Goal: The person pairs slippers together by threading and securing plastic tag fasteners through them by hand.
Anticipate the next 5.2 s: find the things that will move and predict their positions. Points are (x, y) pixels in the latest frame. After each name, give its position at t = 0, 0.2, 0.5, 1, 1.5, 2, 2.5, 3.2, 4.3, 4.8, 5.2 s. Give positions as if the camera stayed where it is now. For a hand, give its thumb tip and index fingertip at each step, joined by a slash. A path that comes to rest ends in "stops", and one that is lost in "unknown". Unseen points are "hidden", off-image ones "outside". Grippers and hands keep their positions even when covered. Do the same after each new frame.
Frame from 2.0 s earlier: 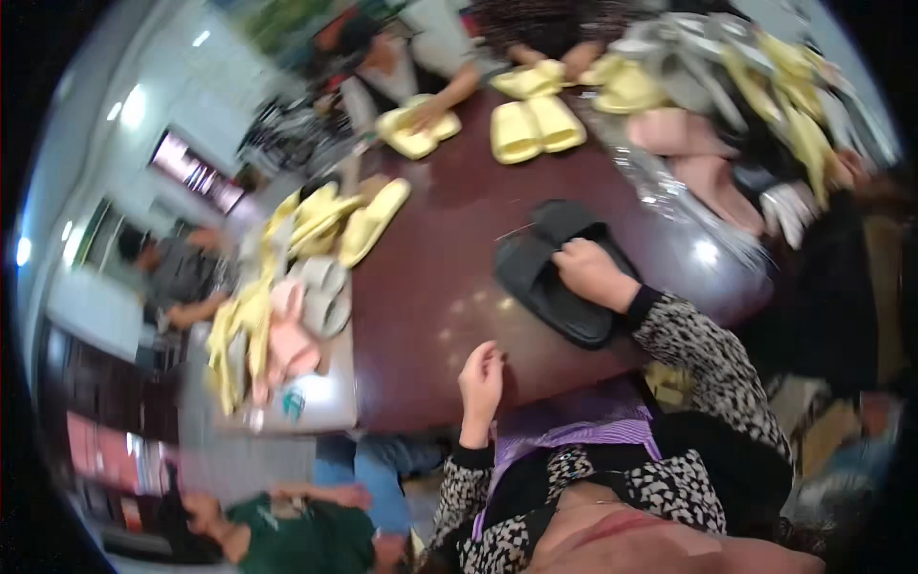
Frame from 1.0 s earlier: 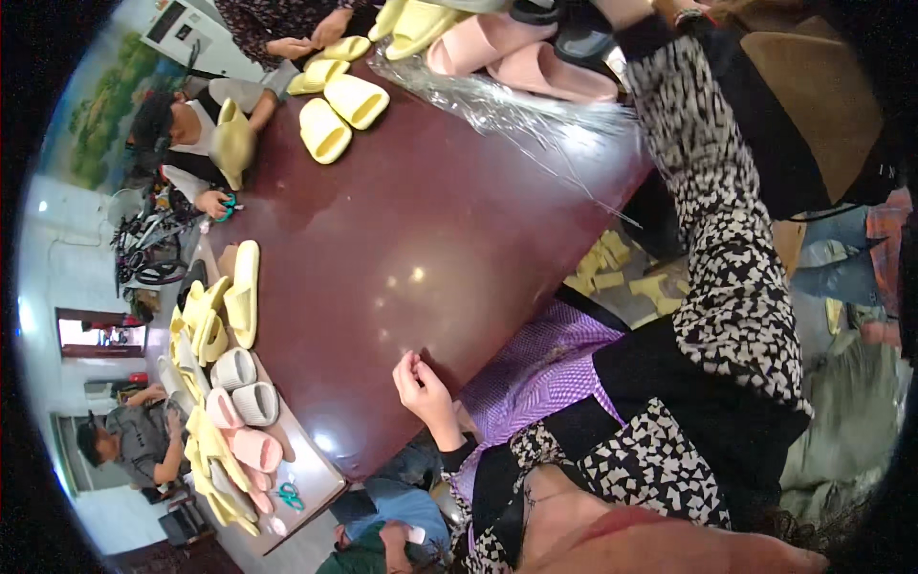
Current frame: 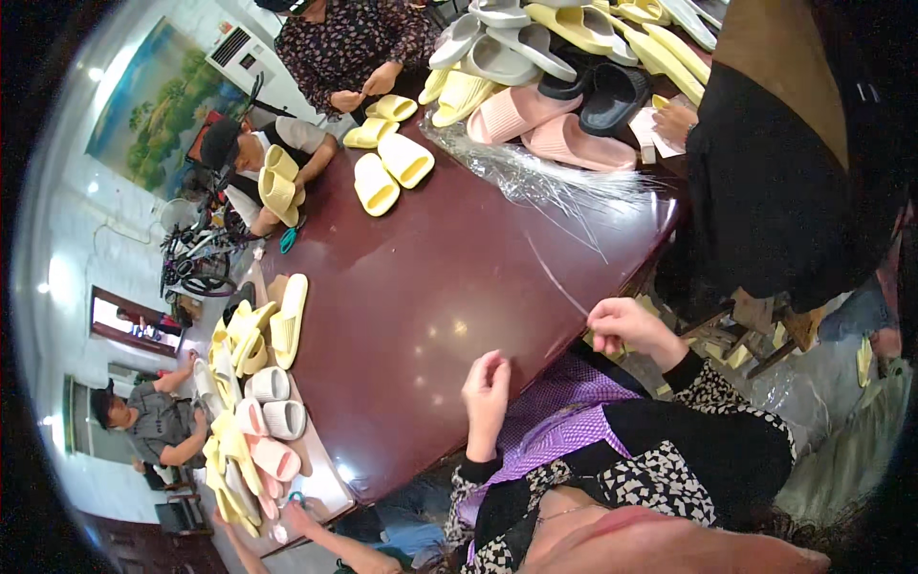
clear plastic tag fastener: (562, 290) (534, 301) (517, 259) (523, 241) (535, 237) (549, 265) hidden hidden (622, 161) (571, 170) (627, 211)
left hand: (503, 365)/(497, 354) (539, 333)/(534, 323) (537, 281)/(537, 276) (534, 256)/(529, 249) (545, 258)/(539, 252) (563, 315)/(556, 296) (546, 320)/(544, 306) (560, 233)/(567, 236) (539, 267)/(543, 269) (439, 307)/(439, 305) (489, 297)/(488, 293)
right hand: (594, 323)/(591, 324) (568, 338)/(566, 341) (555, 310)/(556, 312) (559, 274)/(557, 278) (533, 155)/(526, 144) (569, 191)/(566, 189) (598, 137)/(593, 137) (573, 273)/(572, 276) (622, 194)/(618, 189) (569, 203)/(566, 202) (648, 233)/(644, 231)

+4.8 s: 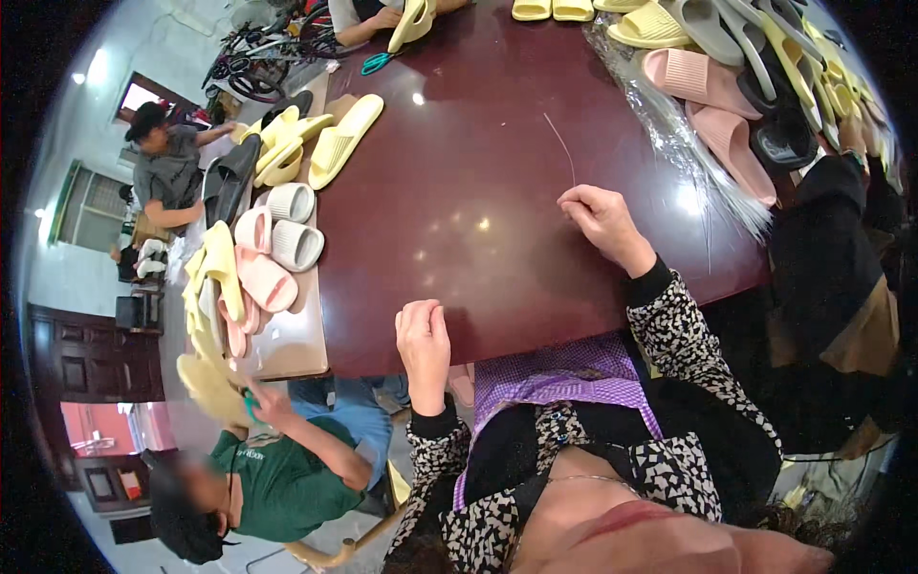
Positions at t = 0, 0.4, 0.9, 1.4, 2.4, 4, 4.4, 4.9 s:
clear plastic tag fastener: (571, 169) (627, 211) (687, 266) (682, 278) (673, 275) (680, 277) (682, 281) (661, 293)
left hand: (438, 308)/(438, 305) (489, 297)/(488, 293) (553, 293)/(551, 285) (553, 310)/(550, 305) unknown
right hand: (569, 203)/(565, 202) (648, 233)/(644, 231) (715, 292)/(711, 289) (699, 294)/(694, 294) (687, 298)/(682, 303) (685, 299)/(680, 307) (687, 299)/(681, 307) (672, 307)/(672, 311)

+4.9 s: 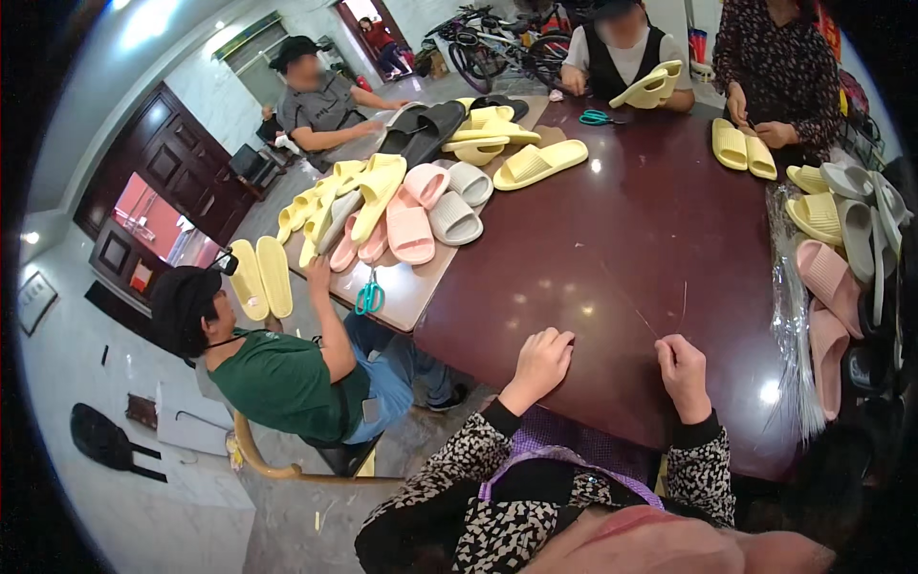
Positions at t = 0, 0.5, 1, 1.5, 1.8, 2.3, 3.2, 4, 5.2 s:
clear plastic tag fastener: (651, 329) (649, 330) (651, 320) (664, 314) (660, 317) (652, 325) hidden hidden hidden
left hand: (567, 346)/(568, 334) (568, 344)/(569, 337) (567, 346)/(568, 337) (578, 366)/(580, 358) (575, 365)/(578, 356) (556, 359)/(558, 348) (612, 367)/(610, 360) (609, 377)/(605, 375) (587, 55)/(751, 19)
right hand: (663, 341)/(664, 345) (658, 345)/(663, 349) (661, 339)/(665, 346) (665, 334)/(670, 342) (666, 333)/(667, 333) (661, 342)/(660, 337) (628, 368)/(630, 363) (626, 368)/(624, 358) (644, 346)/(644, 342)

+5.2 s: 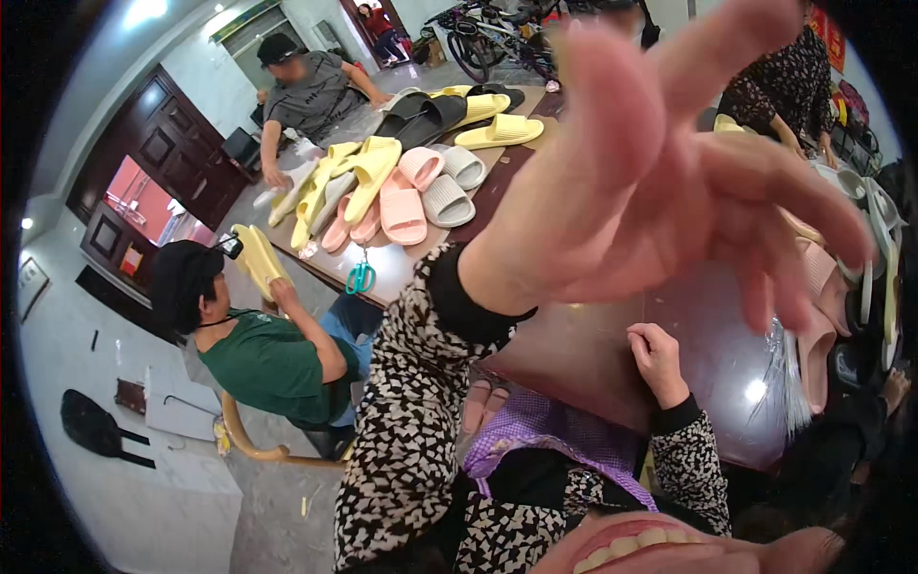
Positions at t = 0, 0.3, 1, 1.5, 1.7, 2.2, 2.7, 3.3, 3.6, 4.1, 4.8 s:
yellow slipper: hidden hidden hidden hidden hidden hidden hidden (256, 259) (256, 259) (256, 259) (570, 248)
yellow slipper: hidden hidden hidden hidden hidden hidden hidden (298, 255) (298, 255) (298, 255) (632, 289)
left hand: (592, 56)/(745, 28) (597, 59)/(781, 33) (652, 375)/(712, 358) (322, 452)/(452, 429) outside unknown
right hand: (634, 334)/(633, 330) (639, 338)/(638, 321) (657, 314)/(648, 313) (826, 218)/(818, 213) unknown

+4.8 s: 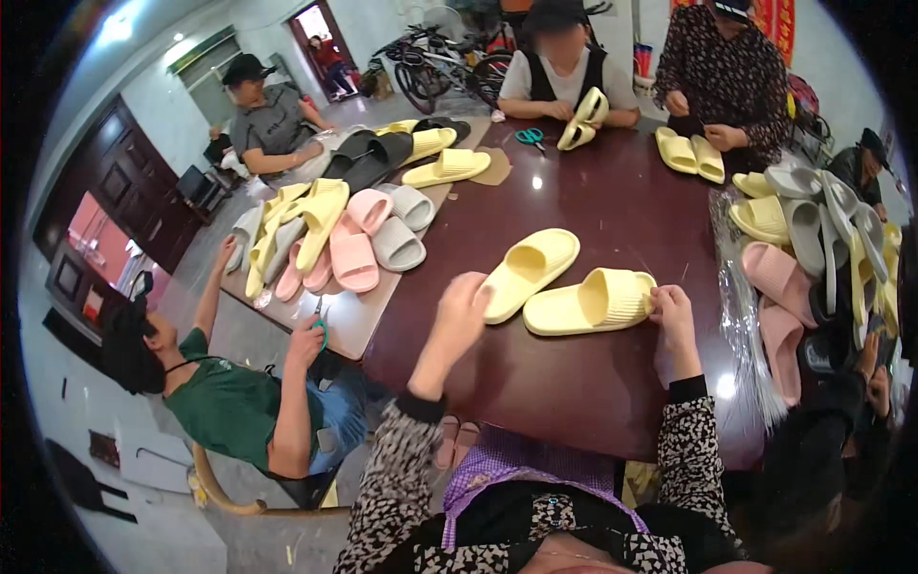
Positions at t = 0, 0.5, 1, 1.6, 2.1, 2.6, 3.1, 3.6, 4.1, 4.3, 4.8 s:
clear plastic tag fastener: hidden (621, 261) (624, 279) (583, 367) (569, 396) (561, 406) (558, 438) (565, 391) (578, 342) (623, 292) (624, 267)
yellow slipper: (528, 273) (534, 300) (538, 332) (545, 331) stops
yellow slipper: (591, 304) (583, 326) (606, 363) stops
left hand: (479, 292)/(479, 282) (569, 316)/(556, 300) (571, 336)/(563, 323) (573, 364)/(572, 357) (561, 401)/(559, 397) (550, 409)/(549, 408) (551, 439)/(550, 435) (558, 398)/(555, 396) (565, 346)/(561, 346) (570, 347)/(567, 347) (567, 339)/(567, 335)
right hand: (657, 287)/(651, 291) (611, 272)/(609, 272) (635, 287)/(632, 288) (594, 366)/(593, 365) (582, 397)/(579, 395) (573, 406)/(572, 403) (573, 438)/(571, 437) (575, 387)/(576, 387) (595, 342)/(593, 340) (634, 295)/(635, 295) (622, 274)/(627, 272)

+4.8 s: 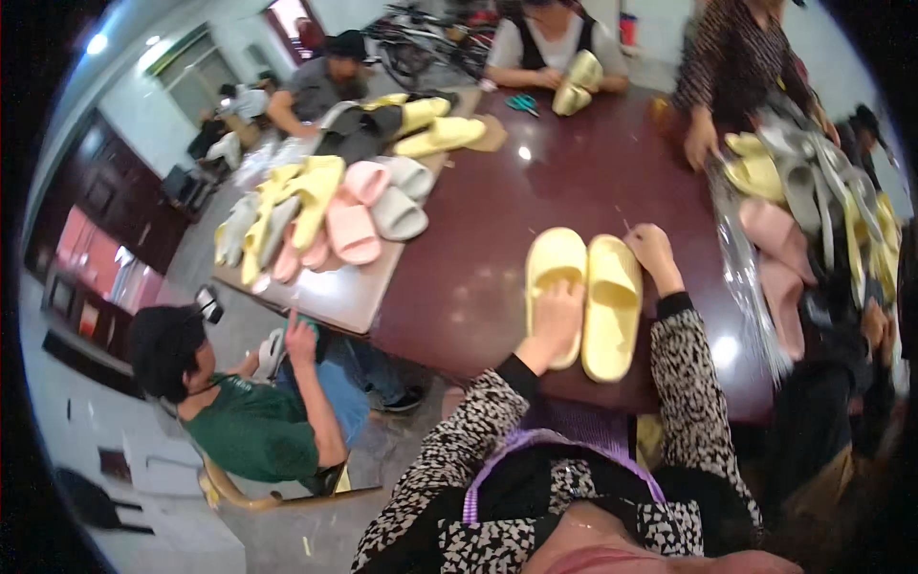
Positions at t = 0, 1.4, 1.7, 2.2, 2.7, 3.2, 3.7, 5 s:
clear plastic tag fastener: (625, 227) (583, 232) (586, 241) (588, 232) (582, 239) (579, 247) stops
yellow slipper: (555, 290) (567, 328) stops
left hand: (574, 299)/(574, 294) (576, 242)/(573, 233) (581, 244)/(580, 241) (575, 233)/(577, 233) (575, 234)/(579, 234) (572, 238)/(573, 236) (572, 239)/(572, 237) (566, 245)/(568, 245)
right hand: (623, 234)/(628, 233) (591, 241)/(587, 242) (596, 242)/(591, 244) (601, 242)/(595, 240) (589, 247)/(585, 248) (587, 252)/(584, 252) stops

